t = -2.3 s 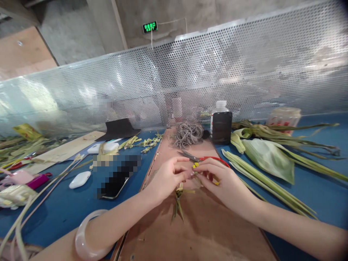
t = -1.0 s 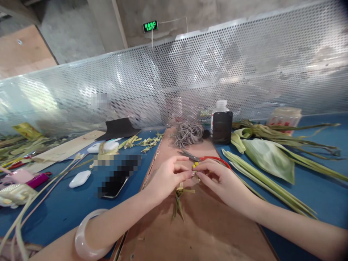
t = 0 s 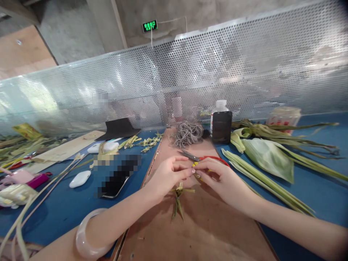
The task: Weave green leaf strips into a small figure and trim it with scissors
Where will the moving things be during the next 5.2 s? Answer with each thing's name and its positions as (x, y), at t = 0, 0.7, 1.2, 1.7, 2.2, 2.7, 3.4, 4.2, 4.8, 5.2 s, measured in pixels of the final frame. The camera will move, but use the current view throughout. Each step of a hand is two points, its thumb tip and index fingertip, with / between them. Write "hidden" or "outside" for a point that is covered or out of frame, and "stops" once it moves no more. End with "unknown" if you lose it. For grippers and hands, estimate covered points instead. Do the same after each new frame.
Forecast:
left hand: (194, 170)/(189, 159) (194, 170)/(190, 159) (194, 170)/(189, 159) (194, 171)/(190, 161) (194, 171)/(189, 160) (194, 172)/(190, 161) (193, 171)/(189, 160) (194, 172)/(190, 161) (196, 173)/(189, 160) (178, 187)/(175, 181)

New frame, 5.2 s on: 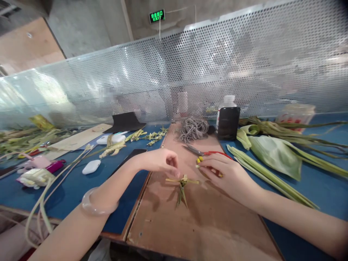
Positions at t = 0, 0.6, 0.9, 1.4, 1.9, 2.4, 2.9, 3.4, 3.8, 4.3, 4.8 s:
woven green leaf figure: (182, 188) (193, 173) (196, 165) (197, 162) (194, 164) (196, 164) (196, 162) (195, 165) stops
left hand: (183, 178)/(179, 172) (193, 176)/(194, 171) (200, 168)/(196, 160) (198, 166)/(195, 156) (196, 164)/(195, 162) (198, 165)/(196, 162) (197, 165)/(196, 160) (201, 180)/(197, 159) (200, 176)/(191, 161) (195, 176)/(188, 162) (193, 170)/(195, 170)
right hand: (203, 168)/(199, 169) (203, 167)/(197, 168) (204, 165)/(199, 165) (206, 166)/(201, 165) (209, 159)/(205, 159) (207, 167)/(201, 170) (205, 164)/(202, 168) (204, 167)/(199, 170) (203, 168)/(198, 172) (201, 166)/(198, 172) (203, 168)/(199, 173)

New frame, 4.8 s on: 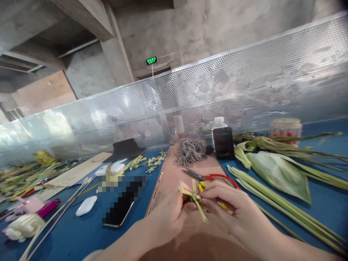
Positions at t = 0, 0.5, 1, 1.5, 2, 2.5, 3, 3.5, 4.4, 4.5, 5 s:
woven green leaf figure: (194, 197) (195, 198) (197, 196) (193, 197) (193, 203) (195, 204) (194, 200) (195, 200) (195, 201) (195, 201) (197, 205)
left hand: (194, 202)/(197, 202) (198, 204)/(200, 204) (200, 201)/(202, 201) (198, 196)/(201, 202) (199, 201)/(198, 203) (196, 197)/(198, 202) (199, 208)/(195, 182) (201, 207)/(199, 197) (202, 209)/(201, 198) (203, 210)/(201, 200) (203, 204)/(205, 206)
right hand: (204, 201)/(201, 207) (205, 202)/(198, 207) (207, 202)/(198, 209) (205, 202)/(203, 201) (209, 207)/(197, 201) (210, 203)/(202, 203) (210, 203)/(201, 203) (211, 200)/(203, 204) (218, 207)/(203, 207) (220, 208)/(203, 207) (215, 210)/(204, 211)

